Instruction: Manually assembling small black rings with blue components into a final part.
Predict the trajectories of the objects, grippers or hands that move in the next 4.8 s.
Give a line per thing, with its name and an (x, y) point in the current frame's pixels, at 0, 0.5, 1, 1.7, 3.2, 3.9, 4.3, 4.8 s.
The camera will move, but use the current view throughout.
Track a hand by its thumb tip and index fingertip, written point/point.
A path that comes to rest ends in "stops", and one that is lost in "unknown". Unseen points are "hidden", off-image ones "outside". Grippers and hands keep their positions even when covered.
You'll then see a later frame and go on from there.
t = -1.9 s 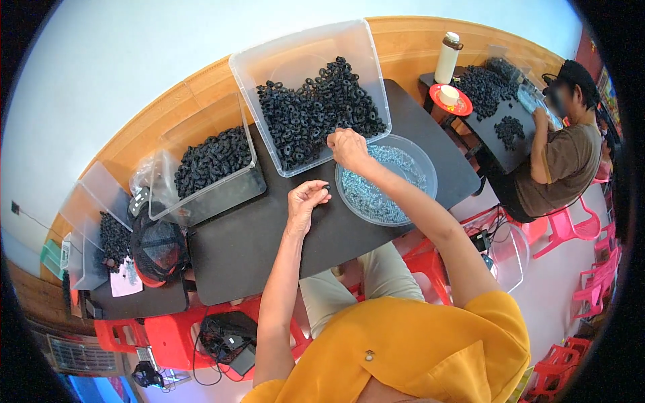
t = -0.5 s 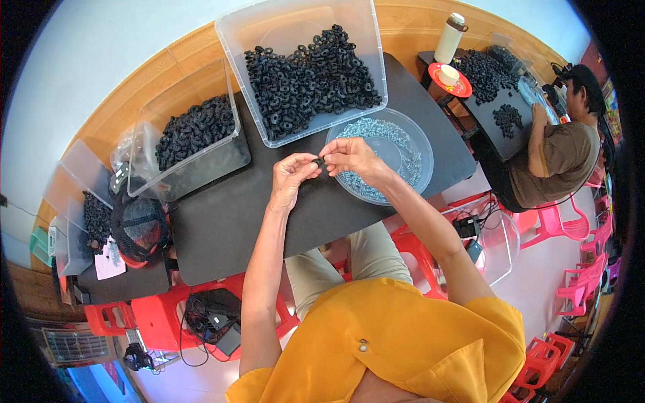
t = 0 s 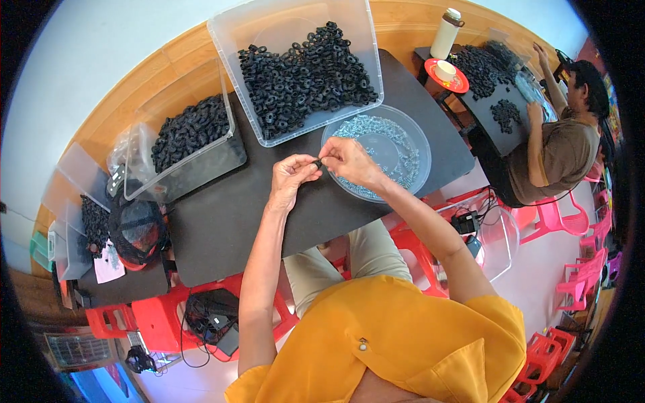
left hand: (314, 165)/(315, 159) (313, 163)/(312, 159) (310, 162)/(311, 162) (305, 162)/(306, 163) (293, 135)/(291, 125) (309, 162)/(311, 153) unknown
right hand: (325, 160)/(324, 159) (322, 157)/(322, 154) (315, 169)/(310, 158) (312, 173)/(304, 156) (312, 218)/(308, 211) (389, 167)/(384, 161) (389, 152)/(386, 147) (402, 156)/(399, 150)

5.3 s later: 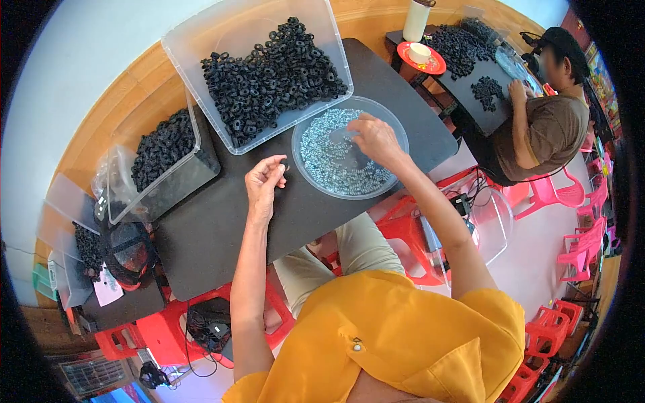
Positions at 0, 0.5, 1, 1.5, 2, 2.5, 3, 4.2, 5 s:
right hand: (356, 135)/(354, 131) (396, 95)/(398, 85) (391, 141)/(386, 138) (368, 135)/(367, 134) (362, 133)/(362, 130) (331, 151)/(327, 148) (300, 164)/(298, 160) (292, 116)/(281, 113) (296, 146)/(294, 147)

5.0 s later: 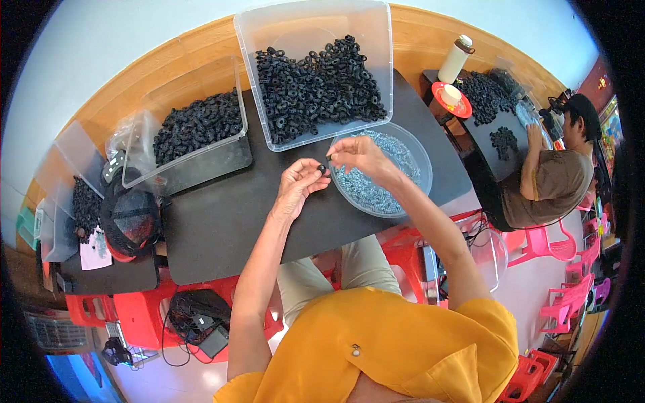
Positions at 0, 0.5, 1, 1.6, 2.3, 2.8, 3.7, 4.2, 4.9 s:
black plastic ring: (329, 158) (330, 172) (324, 171) (316, 167) hidden hidden hidden hidden hidden
left hand: (319, 171)/(320, 165) (325, 176)/(326, 169) (321, 174)/(321, 169) (314, 171)/(313, 167) (312, 170)/(311, 166) (315, 169)/(315, 165) (316, 170)/(321, 175) (303, 161)/(308, 160) (195, 103)/(181, 93)
right hand: (335, 156)/(331, 157) (338, 171)/(337, 170) (331, 166)/(331, 166) (322, 177)/(322, 165) (319, 177)/(316, 164) (316, 176)/(317, 163) (322, 180)/(326, 173) (306, 208)/(308, 187) (312, 227)/(315, 225)

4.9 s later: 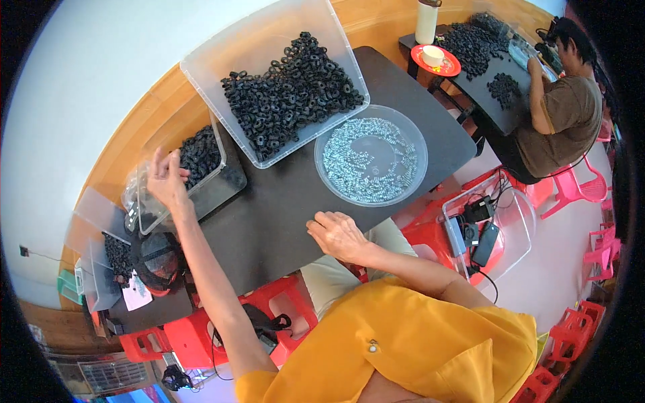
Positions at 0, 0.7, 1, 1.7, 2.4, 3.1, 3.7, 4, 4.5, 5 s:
black plastic ring: hidden (293, 142) (293, 144) (306, 174) (317, 173) (321, 175) (312, 168) stops
small bluish metal component: hidden hidden hidden hidden (343, 164) (321, 176) hidden hidden hidden hidden
black plastic ring: hidden hidden hidden hidden hidden hidden hidden hidden (295, 101) (323, 158)
left hand: (175, 152)/(163, 146) (297, 150)/(293, 137) (295, 150)/(293, 138) (301, 171)/(305, 166) (321, 178)/(318, 167) (325, 181)/(323, 171) (313, 175)/(311, 164) (311, 172)/(309, 161) (310, 169)/(309, 160) (313, 174)/(312, 165)
right hand: (315, 231)/(317, 229) (318, 235)/(317, 233) (319, 235)/(318, 233) (377, 162)/(375, 155) (347, 164)/(347, 159) (328, 171)/(328, 167) (313, 140)/(312, 137) (297, 111)/(298, 110) (298, 100)/(300, 98) (327, 156)/(325, 154)

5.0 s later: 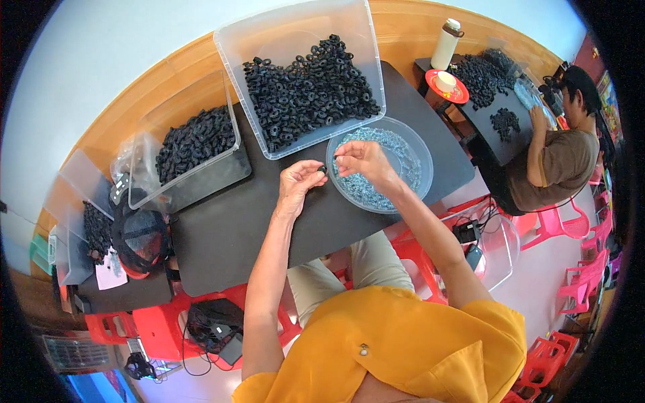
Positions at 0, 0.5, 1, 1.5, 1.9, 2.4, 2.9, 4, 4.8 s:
black plastic ring: (322, 168) (326, 171) (328, 172) (326, 172) (326, 170) hidden hidden hidden (295, 144)
black plastic ring: (336, 158) (330, 168) (330, 172) (327, 171) (327, 169) hidden hidden hidden (295, 143)
left hand: (321, 173)/(322, 164) (324, 176)/(324, 167) (325, 177)/(325, 168) (326, 175)/(324, 169) (325, 173)/(323, 169) (317, 171)/(316, 167) (317, 169)/(317, 165) (319, 170)/(323, 176) (293, 147)/(296, 149)
right hand: (340, 157)/(338, 155) (336, 168)/(333, 165) (338, 170)/(335, 168) (335, 167)/(335, 165) (332, 176)/(331, 165) (324, 176)/(323, 167) (320, 178)/(320, 169) (324, 177)/(328, 169) (323, 223)/(324, 215)

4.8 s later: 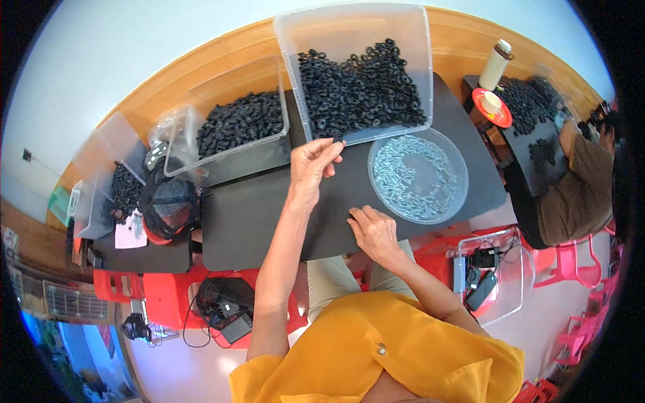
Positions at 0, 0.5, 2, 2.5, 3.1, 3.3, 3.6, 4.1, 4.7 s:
black plastic ring: hidden hidden (356, 138) (348, 172) (351, 177) (356, 177) (359, 180) stops
small bluish metal component: hidden hidden hidden hidden (419, 169) (397, 171) (362, 177) (361, 179) hidden
left hand: (337, 143)/(339, 145) (214, 103)/(203, 96) (353, 135)/(358, 129) (342, 168)/(348, 164) (347, 176)/(350, 167) (354, 180)/(354, 171) (360, 186)/(358, 176) stops
right hand: (353, 221)/(355, 214) (353, 222)/(356, 220) (362, 226)/(363, 226) (431, 185)/(433, 181) (425, 170)/(423, 166) (401, 173)/(399, 171) (367, 175)/(367, 172) (365, 179)/(365, 175) (357, 120)/(348, 117)

